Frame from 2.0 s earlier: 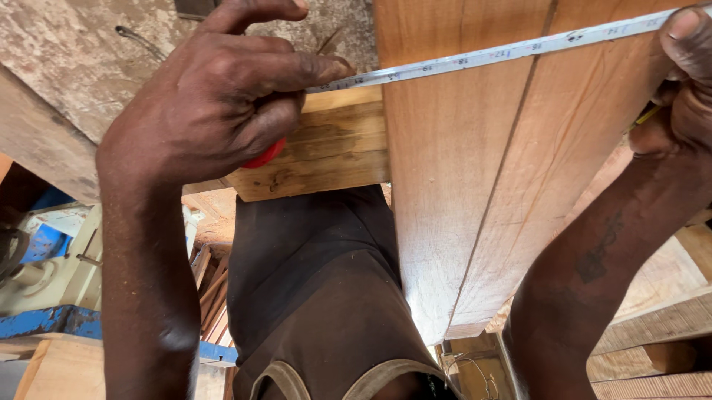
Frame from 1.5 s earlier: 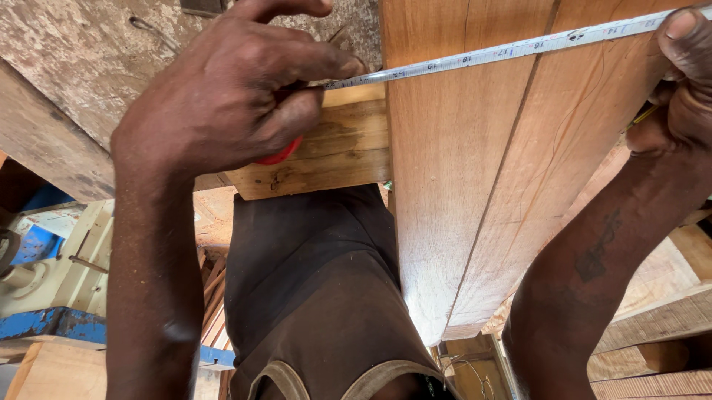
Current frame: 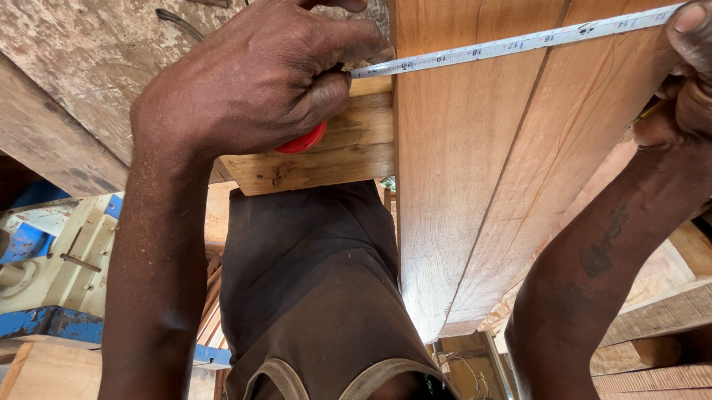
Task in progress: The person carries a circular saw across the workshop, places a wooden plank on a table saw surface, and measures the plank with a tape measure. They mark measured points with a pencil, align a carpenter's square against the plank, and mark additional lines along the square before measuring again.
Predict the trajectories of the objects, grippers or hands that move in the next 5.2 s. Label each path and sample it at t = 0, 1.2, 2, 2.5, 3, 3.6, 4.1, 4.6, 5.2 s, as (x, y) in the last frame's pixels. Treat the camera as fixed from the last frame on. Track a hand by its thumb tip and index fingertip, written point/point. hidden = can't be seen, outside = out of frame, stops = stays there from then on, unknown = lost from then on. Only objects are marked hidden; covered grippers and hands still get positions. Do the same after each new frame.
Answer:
red tape measure: (301, 138) (361, 245) (338, 303) (379, 326) (374, 286) (349, 272) (352, 278) (349, 275) (362, 292)
yellow pen: hidden outside (419, 324) (473, 330) (536, 235) (538, 247) (534, 246) (535, 250) (544, 243)
left hand: (347, 75)/(385, 45) (399, 236)/(426, 206) (381, 308)/(392, 301) (407, 314)/(415, 313) (392, 272)/(402, 267) (372, 247)/(380, 241) (367, 252)/(378, 245) (370, 247)/(377, 241) (393, 277)/(398, 273)
right hand: (648, 32)/(681, 23) (677, 130)/(706, 123) (415, 311)/(412, 304) (461, 324)/(456, 311) (494, 230)/(495, 226) (482, 229)/(491, 225) (480, 228)/(491, 227) (481, 229)/(492, 228) (495, 226)/(497, 229)

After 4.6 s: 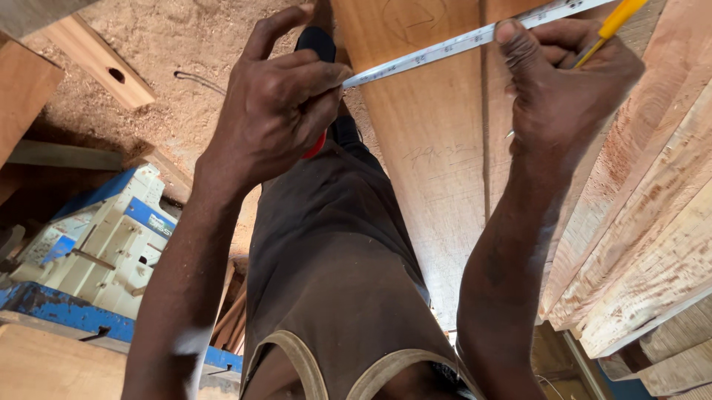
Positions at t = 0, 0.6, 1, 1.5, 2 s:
red tape measure: (315, 144) (335, 164) (393, 194) (384, 245) (409, 253)
yellow pen: (609, 30) (625, 38) (627, 157) (508, 284) (432, 338)
left hand: (336, 91)/(344, 78) (365, 112)/(374, 104) (436, 159)/(443, 152) (400, 213)/(396, 211) (446, 274)/(443, 266)
right hand: (502, 20)/(526, 35) (530, 31)/(537, 45) (586, 130)/(585, 120) (478, 266)/(487, 262) (434, 312)/(432, 312)

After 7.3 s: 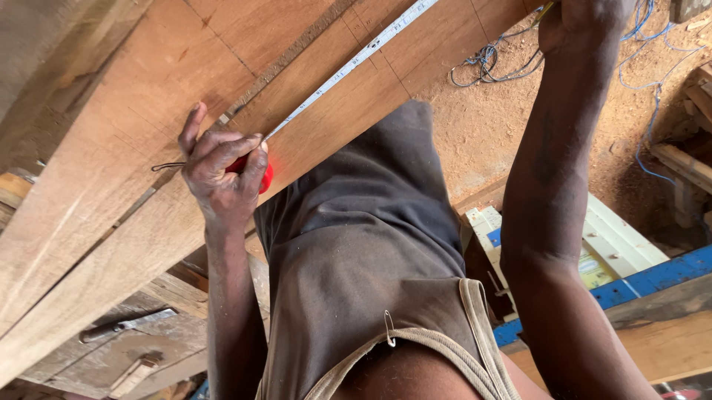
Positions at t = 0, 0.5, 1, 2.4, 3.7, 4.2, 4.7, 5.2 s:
red tape measure: (258, 174) (254, 171) (280, 237) (547, 262) (560, 278) (546, 273) stops
yellow pen: hidden hidden (416, 295) (462, 357) (616, 355) (620, 351) (623, 356) (628, 352)
left hand: (260, 142)/(258, 142) (259, 140)/(257, 139) (304, 222)/(311, 216) (566, 263)/(563, 263) (512, 237)/(510, 234) (535, 258)/(525, 251) (541, 263)/(531, 255) (535, 260)/(525, 250)

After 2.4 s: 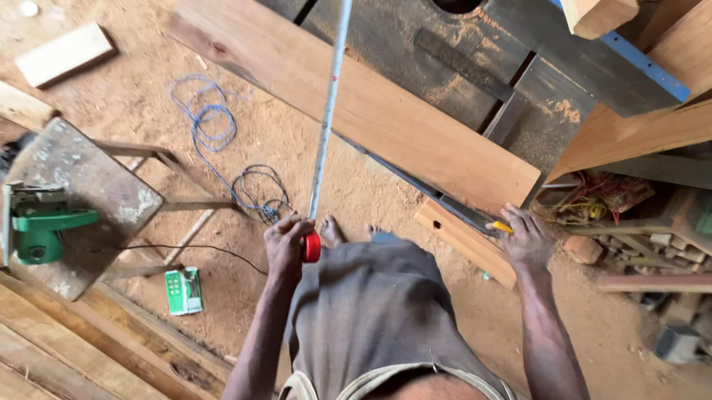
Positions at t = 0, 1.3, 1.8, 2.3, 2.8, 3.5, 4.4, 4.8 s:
red tape measure: (310, 247) (294, 273) (312, 258) (314, 254) (318, 250) (300, 180) (287, 133) (321, 106)
yellow pen: (502, 227) (436, 44) (419, 56) (419, 59) (414, 53) (544, 235) (534, 220) (568, 225)
light brown wooden plank: (356, 102) (356, 102) (356, 102) (356, 102) (356, 102) (356, 102) (365, 93) (369, 79)
left hand: (309, 223)/(310, 225) (306, 276)/(308, 272) (319, 245)/(322, 247) (322, 238)/(323, 241) (325, 238)/(325, 240) (294, 159)/(304, 165) (281, 107)/(290, 108) (315, 77)/(326, 85)
right hand: (491, 223)/(504, 212) (408, 55)/(417, 48) (395, 83)/(402, 74) (392, 83)/(399, 78) (390, 84)/(397, 73) (512, 225)/(521, 229) (508, 215)/(510, 224) (548, 220)/(532, 227)

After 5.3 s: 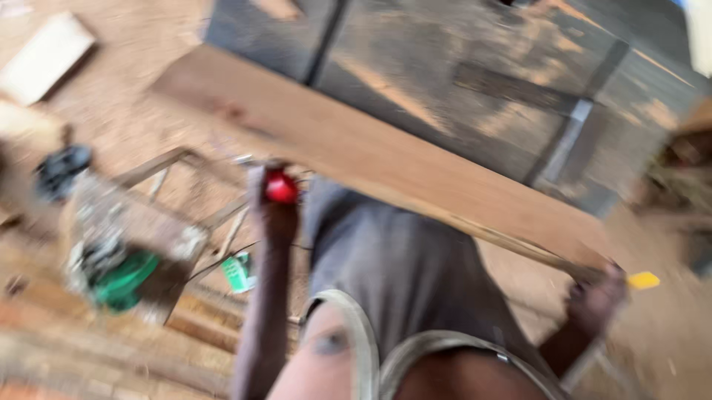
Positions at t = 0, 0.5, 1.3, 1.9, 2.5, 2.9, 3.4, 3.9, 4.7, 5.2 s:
red tape measure: (280, 187) (212, 162) (193, 138) (242, 128) (324, 185) (359, 226) (395, 230) (398, 223) (478, 260) (463, 211)
yellow pen: (641, 281) (616, 303) (635, 284) (652, 252) (670, 275) (495, 187) (468, 220) (508, 184) (487, 257) (702, 294)
light brown wooden plank: (384, 161) (388, 170) (376, 145) (380, 130) (401, 132) (408, 139) (399, 158) (383, 128) (420, 144) (420, 144)
left hand: (259, 171)/(268, 167) (191, 138)/(211, 128) (170, 119)/(182, 115) (211, 106)/(234, 102) (306, 159)/(324, 167) (347, 198)/(355, 193) (386, 195)/(393, 195) (413, 207)/(416, 197) (460, 284)/(500, 231) (459, 208)/(451, 198)
right hand: (611, 267)/(607, 261) (602, 291)/(593, 285) (601, 255)/(598, 262) (625, 229)/(617, 245) (616, 242)/(623, 243) (498, 189)/(510, 163) (482, 214)/(483, 194) (500, 195)/(508, 165) (448, 270)/(458, 265) (650, 266)/(656, 265)

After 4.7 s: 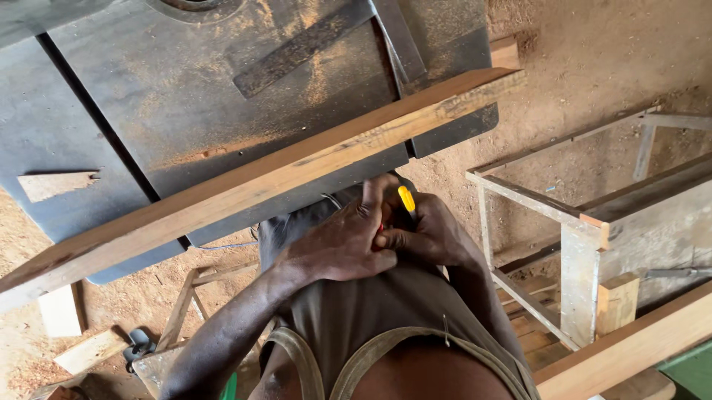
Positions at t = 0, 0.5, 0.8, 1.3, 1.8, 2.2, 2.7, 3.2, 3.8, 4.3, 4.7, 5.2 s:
red tape measure: (383, 227) (320, 215) (400, 193) (362, 174) (229, 137) (236, 126) (248, 107) stops
yellow pen: (407, 200) (624, 48) (548, 85) (470, 31) outside outside (492, 151) (487, 115) (571, 136) (541, 125) (561, 135) (564, 148)
metal carpenter's square: (328, 31) (328, 31) (328, 31) (328, 31) (329, 32) outside (447, 93) (449, 56) (449, 64) (451, 54) (453, 59) (450, 52)
left hand: (391, 254)/(389, 178) (332, 200)/(319, 198) (406, 171)/(401, 170) (345, 134)/(343, 138) (250, 111)/(205, 94) (265, 100)/(234, 64) (481, 108)/(449, 52) (428, 146)/(488, 92) (426, 158)/(488, 98) (428, 161)/(489, 99) stops
right hand: (384, 241)/(391, 227) (559, 67)/(566, 58) (494, 113)/(494, 102) (435, 64)/(439, 56) (394, 30)/outside (663, 29)/(687, 1) (476, 153)/(460, 148) (474, 115)/(449, 122) (582, 123)/(554, 129) (533, 120)/(534, 106) (548, 126)/(540, 121) (546, 133)/(538, 127)

